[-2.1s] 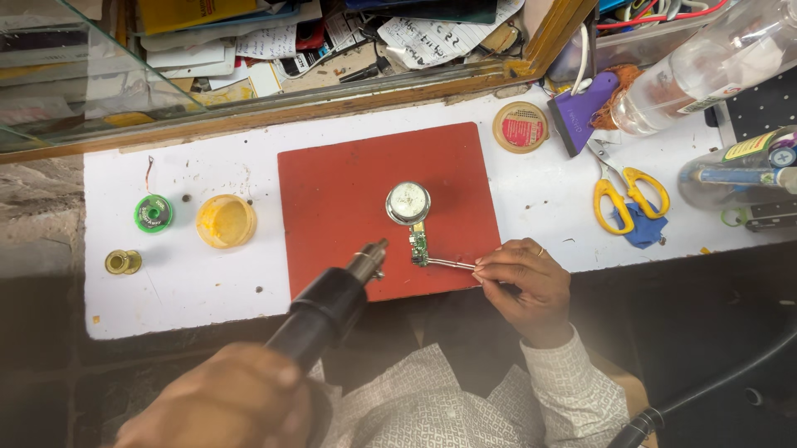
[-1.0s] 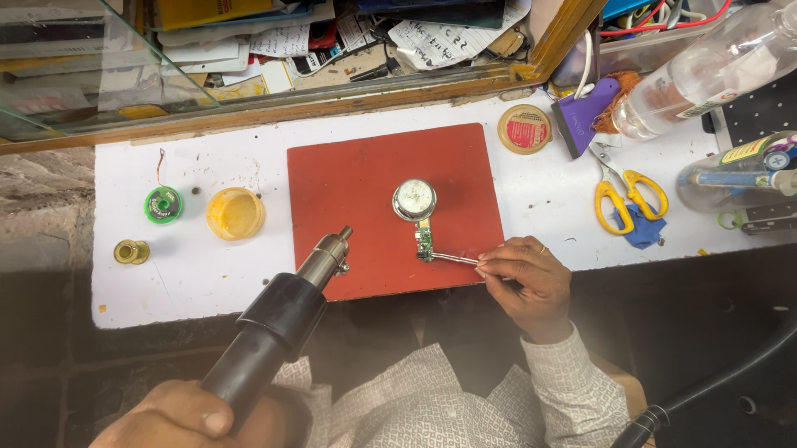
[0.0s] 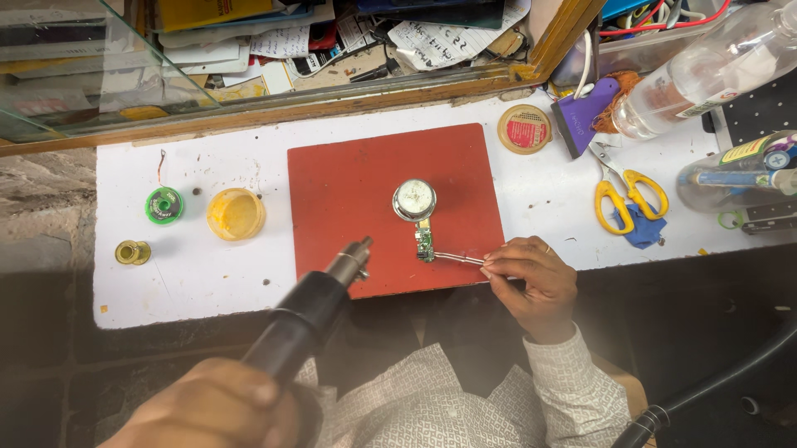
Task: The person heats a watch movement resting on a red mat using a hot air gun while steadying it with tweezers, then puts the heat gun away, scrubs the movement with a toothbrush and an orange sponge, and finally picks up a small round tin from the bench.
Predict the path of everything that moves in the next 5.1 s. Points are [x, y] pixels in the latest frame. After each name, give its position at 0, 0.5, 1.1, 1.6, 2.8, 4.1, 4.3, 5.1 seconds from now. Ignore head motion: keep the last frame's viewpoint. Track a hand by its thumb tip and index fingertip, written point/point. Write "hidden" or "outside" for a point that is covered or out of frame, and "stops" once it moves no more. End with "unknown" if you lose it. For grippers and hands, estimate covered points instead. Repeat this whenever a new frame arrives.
black hot air gun: [299, 326] [367, 195] [359, 77] [346, 90] [341, 74] [360, 75] [363, 76] [358, 66]
metal tweezers: [481, 263] [497, 222] [486, 165] [479, 160] [476, 153] [490, 140] stops
left hand: outside [190, 322]/[307, 252] [219, 126]/[299, 138] [150, 179]/[289, 145] [166, 130]/[283, 132] [166, 164]/[299, 130] [170, 156]/[303, 133] [169, 147]/[299, 124]
right hand: [484, 265]/[489, 264] [503, 230]/[510, 222] [491, 172]/[499, 168] [482, 167]/[489, 162] [477, 161]/[485, 157] [495, 147]/[499, 140] [496, 148]/[500, 140] [495, 144]/[500, 134]

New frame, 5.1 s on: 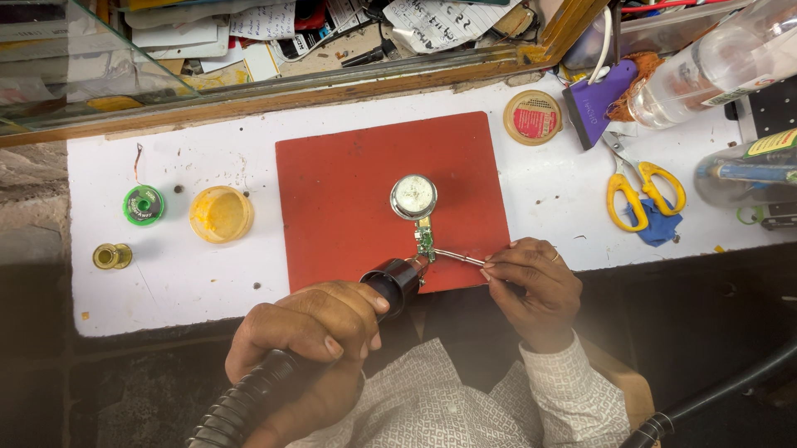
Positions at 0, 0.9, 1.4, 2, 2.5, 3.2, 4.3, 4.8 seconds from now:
black hot air gun: [370, 299] [381, 299] [386, 305] [394, 306] [408, 307] [426, 311] stops
metal tweezers: [483, 264] [492, 266] [494, 270] [500, 270] [539, 280] [516, 293] stops
left hand: outside/[324, 347] [252, 447]/[333, 349] outside/[338, 357] outside/[346, 356] outside/[358, 356] outside/[376, 359] outside/[372, 362] outside/[375, 361]
right hand: [487, 270]/[491, 268] [495, 270]/[501, 272] [496, 274]/[502, 276] [502, 270]/[509, 274] [545, 295]/[552, 275] [518, 300]/[529, 294] stops

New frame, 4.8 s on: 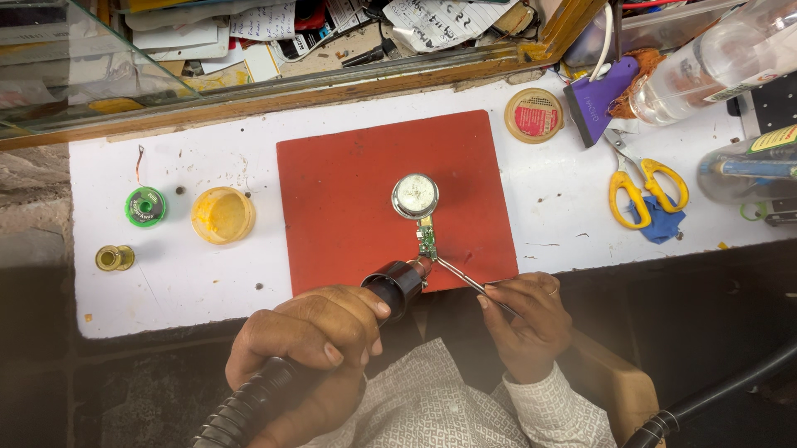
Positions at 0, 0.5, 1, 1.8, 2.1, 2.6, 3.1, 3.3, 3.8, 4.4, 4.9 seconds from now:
left hand: [241, 446]/[322, 351] outside/[322, 356] outside/[326, 358] [258, 438]/[324, 359] [262, 438]/[325, 354] [270, 422]/[328, 348] [266, 434]/[328, 348] [260, 434]/[327, 348] [268, 432]/[331, 348] stops
right hand: [482, 296]/[490, 288] [480, 301]/[488, 294] [482, 299]/[492, 291] [499, 313]/[509, 302] [475, 306]/[487, 308] [472, 299]/[483, 304] stops

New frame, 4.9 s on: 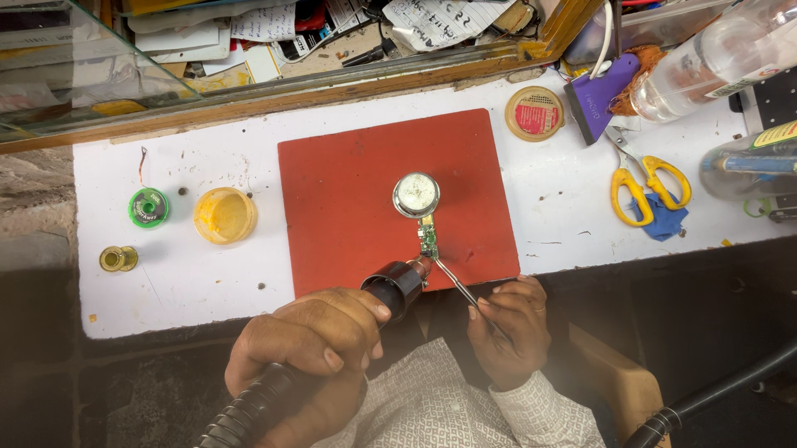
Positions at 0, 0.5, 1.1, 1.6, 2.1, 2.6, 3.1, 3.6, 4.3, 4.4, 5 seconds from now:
black hot air gun: [371, 304] [371, 303] [371, 304] [370, 302] [368, 305] [369, 306] [370, 301] [363, 289] stops
metal tweezers: [471, 297] [468, 297] [470, 298] [471, 298] [472, 299] [472, 301] [484, 281] [481, 270] stops
left hand: [258, 438]/[323, 356] [254, 431]/[323, 358] [261, 430]/[325, 357] [257, 437]/[322, 356] [255, 437]/[320, 359] [255, 442]/[321, 359] [251, 435]/[320, 354] [243, 424]/[312, 345] stops
right hand: [470, 302]/[479, 305] [469, 303]/[478, 304] [467, 304]/[478, 305] [469, 304]/[480, 305] [468, 304]/[479, 305] [469, 305]/[480, 306] [491, 289]/[499, 286] [486, 277]/[495, 271] stops

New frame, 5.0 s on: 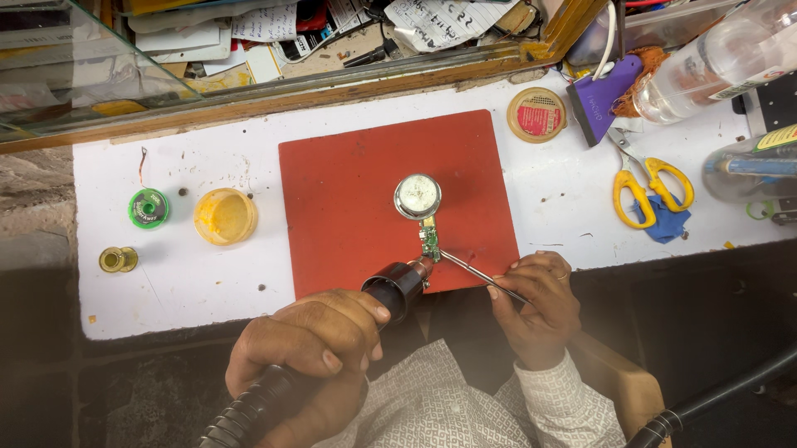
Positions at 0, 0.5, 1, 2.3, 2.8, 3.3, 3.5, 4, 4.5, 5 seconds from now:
black hot air gun: [371, 305] [370, 304] [372, 302] [358, 286] [363, 287] [371, 287] [371, 287] [370, 290] [374, 281] [369, 288]
metal tweezers: [484, 277] [484, 276] [491, 319] [459, 308] [461, 308] [465, 307] [465, 307] [466, 308] [466, 307] [482, 303]
left hand: [257, 444]/[321, 359] [258, 443]/[321, 360] [288, 418]/[314, 363] [277, 374]/[287, 361] [332, 359]/[297, 355] [357, 350]/[303, 353] [354, 357]/[305, 354] [362, 352]/[305, 356] [365, 339]/[316, 337] [370, 340]/[310, 341]
right hand: [489, 285]/[498, 279] [487, 283]/[497, 278] [486, 320]/[502, 318] [452, 306]/[461, 308] [455, 305]/[463, 307] [459, 305]/[467, 307] [459, 305]/[467, 307] [460, 308]/[467, 310] [461, 305]/[468, 309] [476, 301]/[484, 304]

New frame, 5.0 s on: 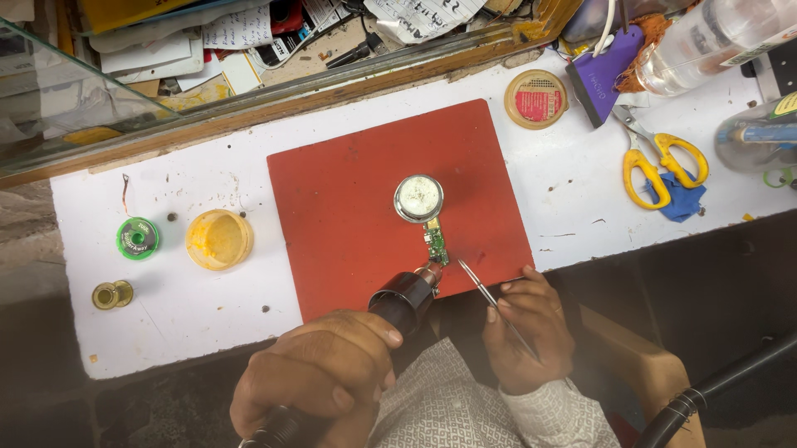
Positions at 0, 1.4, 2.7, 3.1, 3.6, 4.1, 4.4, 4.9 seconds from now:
black hot air gun: [386, 320] [371, 306] [371, 311] [370, 311] [369, 310] [373, 304] [372, 299] [342, 364]
metal tweezers: [497, 306] [495, 283] [497, 289] [500, 287] [511, 284] [523, 286] [527, 288] [519, 286]
left hand: [394, 375]/[331, 388] [297, 407]/[316, 383] [320, 397]/[313, 390] [297, 407]/[313, 391] [296, 413]/[314, 393] [297, 422]/[327, 368] [255, 445]/[325, 358] outside
right hand: [490, 304]/[499, 307] [488, 279]/[498, 275] [492, 287]/[499, 282] [494, 285]/[502, 279] [507, 281]/[514, 278] [518, 283]/[526, 281] [522, 285]/[532, 283] [511, 288]/[524, 282]

